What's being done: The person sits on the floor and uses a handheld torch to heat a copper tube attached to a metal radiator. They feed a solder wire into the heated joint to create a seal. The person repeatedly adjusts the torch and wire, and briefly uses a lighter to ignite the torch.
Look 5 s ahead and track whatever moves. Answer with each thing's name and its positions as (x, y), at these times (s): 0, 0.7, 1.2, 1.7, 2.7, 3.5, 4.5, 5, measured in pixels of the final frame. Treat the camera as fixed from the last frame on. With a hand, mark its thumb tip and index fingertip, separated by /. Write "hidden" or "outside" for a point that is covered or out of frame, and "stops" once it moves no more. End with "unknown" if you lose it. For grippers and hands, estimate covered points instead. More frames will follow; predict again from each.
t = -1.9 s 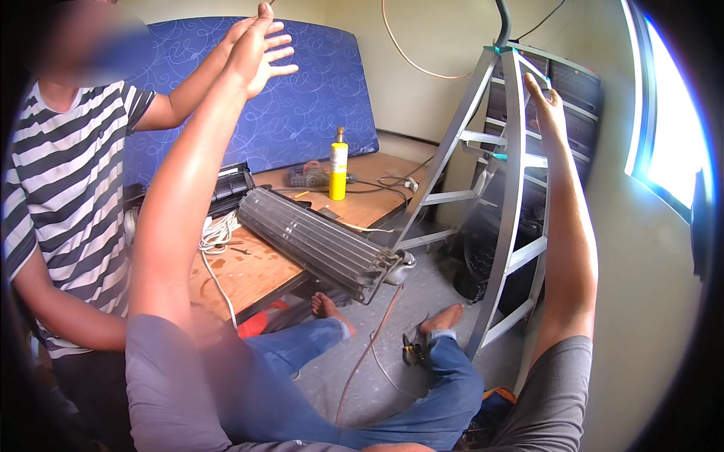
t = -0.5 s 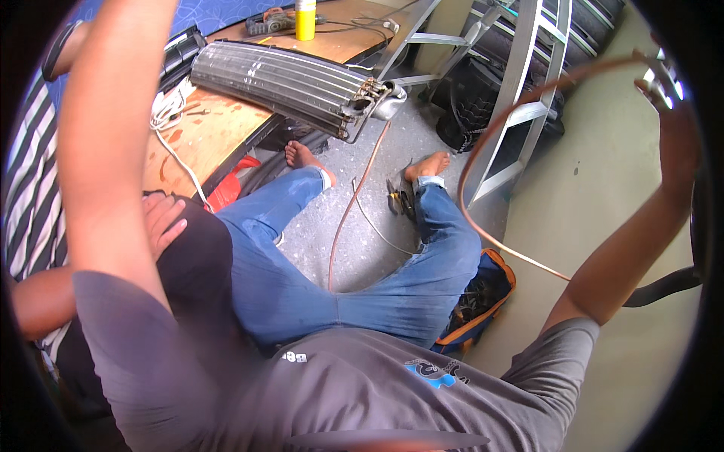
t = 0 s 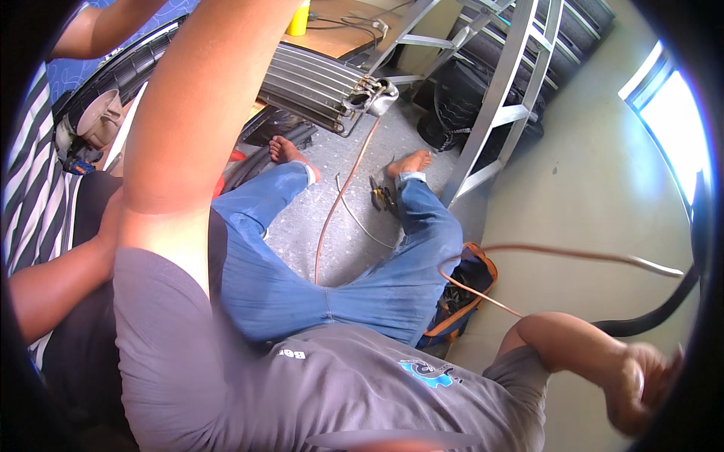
thin copper tube with black foam sleeve: (635, 107) (533, 386) (407, 324) (417, 327) (471, 395) (520, 321) (479, 340) (359, 177)
right hand: (672, 303)/(689, 247) (605, 402)/(604, 388) (443, 329)/(452, 316) (432, 342)/(452, 340) (425, 287)/(428, 278) (400, 205)/(400, 198) (449, 86)/(460, 85) (436, 157)/(435, 148)

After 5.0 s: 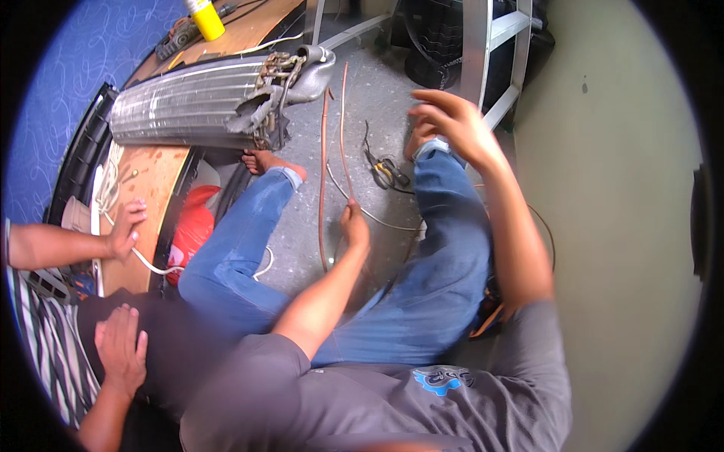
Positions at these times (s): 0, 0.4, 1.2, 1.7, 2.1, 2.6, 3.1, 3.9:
thin copper tube with black foam sleeve: (345, 164) (343, 159) (365, 232) stops
left hand: (352, 199)/(361, 214) (354, 203)/(362, 216) (359, 159)/(372, 163) (348, 161)/(360, 171) (355, 159)/(364, 169) stops
right hand: (425, 118)/(420, 103) (335, 97)/(336, 96) (347, 113)/(350, 113) (338, 122)/(342, 121) (343, 124)/(346, 120) (339, 124)/(340, 119) (339, 124)/(341, 119) (336, 121)/(333, 115)

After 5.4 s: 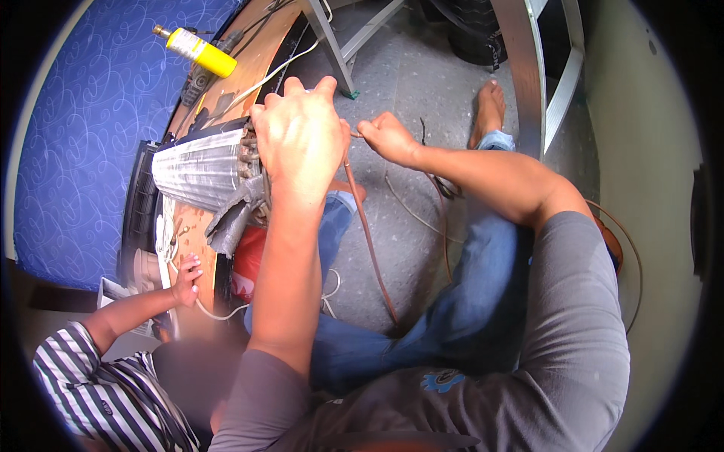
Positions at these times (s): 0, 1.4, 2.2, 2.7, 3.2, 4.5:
thin copper tube with black foam sleeve: (445, 232) (429, 224) (413, 249) stops
left hand: (335, 124)/(321, 90) (334, 79)/(334, 59) (350, 238)/(346, 225) (324, 243)/(324, 233) (306, 239)/(307, 230) (353, 240)/(355, 231)
right hand: (357, 124)/(373, 146) (349, 120)/(361, 150) (324, 38)/(328, 35) unknown

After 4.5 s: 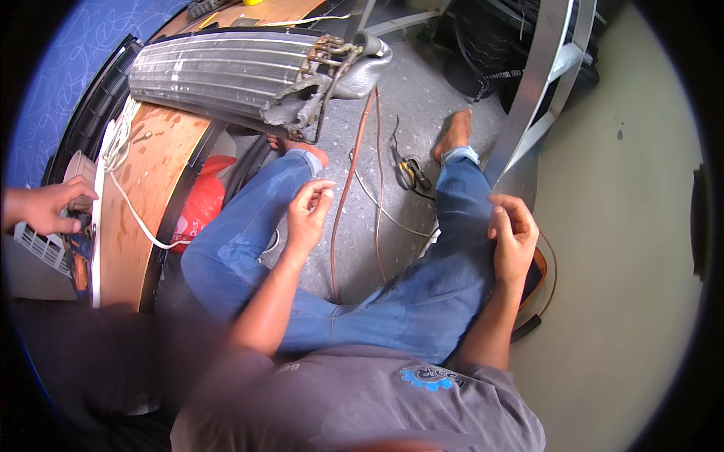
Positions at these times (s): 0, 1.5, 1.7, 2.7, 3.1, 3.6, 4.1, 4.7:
yellow gas torch: (251, 2) (251, 2) (251, 2) (251, 2) (251, 2) outside (133, 216) (306, 275)
left hand: (329, 193)/(332, 186) (315, 225)/(319, 225) (319, 220)/(323, 220) (295, 197)/(302, 198) (252, 195)/(261, 190) unknown
right hand: (497, 207)/(490, 200) (491, 214)/(485, 208) (494, 215)/(487, 208) (443, 202)/(435, 200) (445, 190)/(440, 192) unknown

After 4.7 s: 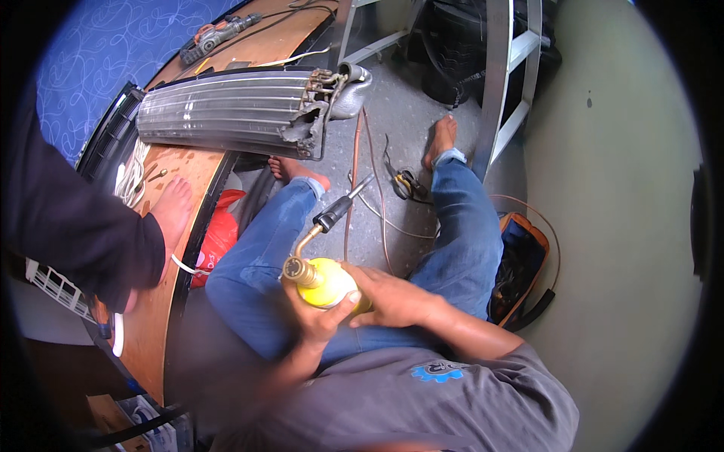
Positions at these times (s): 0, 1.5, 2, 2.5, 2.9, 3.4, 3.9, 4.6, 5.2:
yellow gas torch: (326, 282) (326, 302) (337, 308) (344, 296) (315, 300) (352, 287) (334, 292) (337, 290) (309, 308)
left hand: (351, 297)/(301, 259) (340, 322)/(332, 238) (328, 308)/(342, 255) (334, 298)/(347, 250) (316, 296)/(313, 238) (374, 281)/(342, 212) (344, 247)/(353, 238) (337, 269)/(347, 258) (282, 322)/(289, 301)
right hand: (354, 321)/(342, 266) (366, 316)/(363, 284) (362, 316)/(360, 285) (379, 296)/(378, 272) (363, 310)/(357, 267) (348, 312)/(355, 254) (351, 322)/(347, 274) (481, 298)/(483, 310) unknown

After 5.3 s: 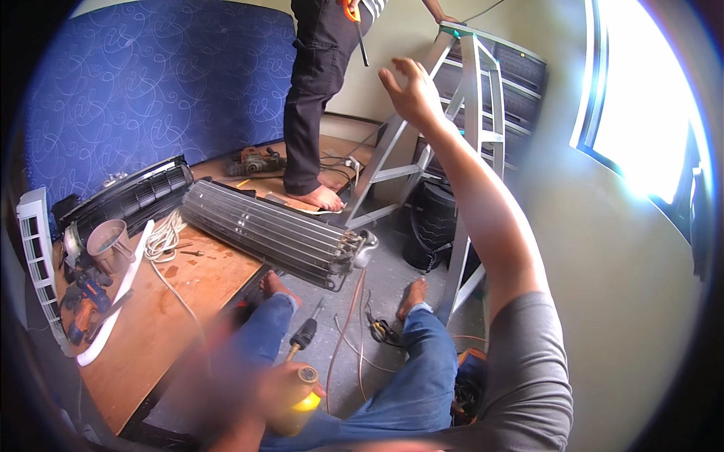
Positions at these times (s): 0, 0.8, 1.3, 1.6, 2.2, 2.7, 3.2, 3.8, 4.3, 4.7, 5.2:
yellow gas torch: (297, 405) (325, 387) (365, 395) (358, 400) (355, 398) (334, 403) (331, 402) (331, 400) (324, 389) (328, 394) (331, 391)
orange utility lighter: (353, 16) (422, 255) (373, 323) (361, 329) (387, 318) (493, 342) (504, 421) (486, 427) (495, 411) (509, 335) (453, 312)
left hand: (310, 389)/(315, 377) (344, 391)/(341, 374) (379, 405)/(381, 385) (368, 412)/(370, 395) (367, 413)/(364, 397) (327, 389)/(328, 373) (321, 379)/(322, 370) (319, 382)/(319, 369) (340, 395)/(344, 382) (348, 402)/(350, 386) (352, 400)/(354, 380)
right hand: (381, 69)/(398, 65) (424, 314)/(411, 318) (364, 389)/(383, 390) (366, 407)/(377, 387) (370, 403)/(380, 379) (469, 400)/(476, 375) (486, 441)/(489, 444) (458, 442)/(470, 439) (492, 428)/(500, 420) (501, 358)/(498, 357) (455, 335)/(454, 337)

